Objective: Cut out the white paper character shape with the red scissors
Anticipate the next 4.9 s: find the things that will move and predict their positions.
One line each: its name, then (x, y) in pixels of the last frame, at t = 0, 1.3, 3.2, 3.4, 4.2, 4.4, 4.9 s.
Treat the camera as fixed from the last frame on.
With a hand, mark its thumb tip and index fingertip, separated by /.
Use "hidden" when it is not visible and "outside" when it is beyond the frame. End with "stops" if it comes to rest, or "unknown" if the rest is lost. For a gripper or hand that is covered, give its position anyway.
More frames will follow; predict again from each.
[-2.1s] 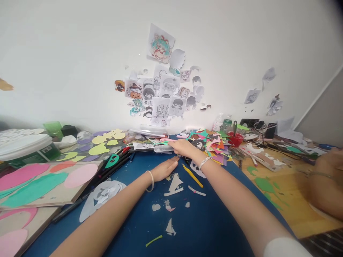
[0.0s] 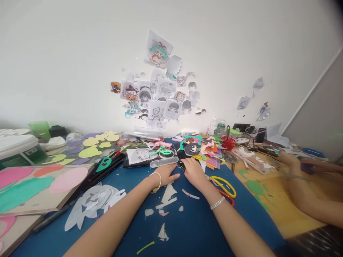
bunch of small white paper scraps: (166, 203) (166, 203) (166, 203) (166, 203) (165, 229) (163, 225) (164, 226)
left hand: (180, 175)/(177, 163) (179, 173)/(180, 163) (129, 244)/(135, 205) unknown
right hand: (188, 168)/(181, 160) (189, 171)/(183, 167) (194, 193)/(188, 181) (186, 214)/(185, 193) (165, 215)/(162, 195) (169, 198)/(166, 184) (171, 204)/(165, 190)

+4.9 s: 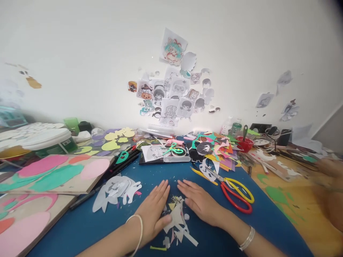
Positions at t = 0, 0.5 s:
left hand: (170, 212)/(170, 185) (173, 186)/(164, 172)
right hand: (183, 200)/(177, 186) (183, 189)/(180, 178)

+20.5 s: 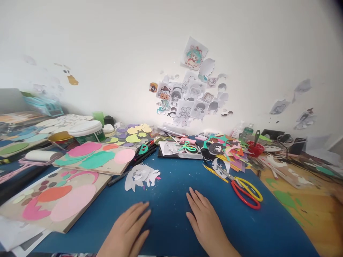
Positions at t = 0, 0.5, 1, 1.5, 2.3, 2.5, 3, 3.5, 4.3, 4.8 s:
small pink paper scrap: (158, 178) (158, 177) (158, 176) (165, 188) (165, 188) (159, 187) (163, 181) (167, 196) hidden hidden
left hand: (149, 230)/(154, 206) (155, 210)/(153, 195) (154, 208)/(155, 195) (156, 205)/(158, 191) (157, 211)/(160, 197) (161, 213)/(165, 200) (166, 216)/(169, 196) (171, 204)/(166, 187) (184, 209)/(177, 188) (184, 209)/(176, 189)
right hand: (187, 212)/(185, 194) (159, 179)/(158, 178) (161, 176)/(158, 178) (165, 176)/(157, 179) (164, 184)/(154, 184) (157, 181)/(149, 182) (166, 180)/(157, 177) (161, 168)/(153, 166) (156, 164)/(148, 162) (163, 168)/(151, 167)

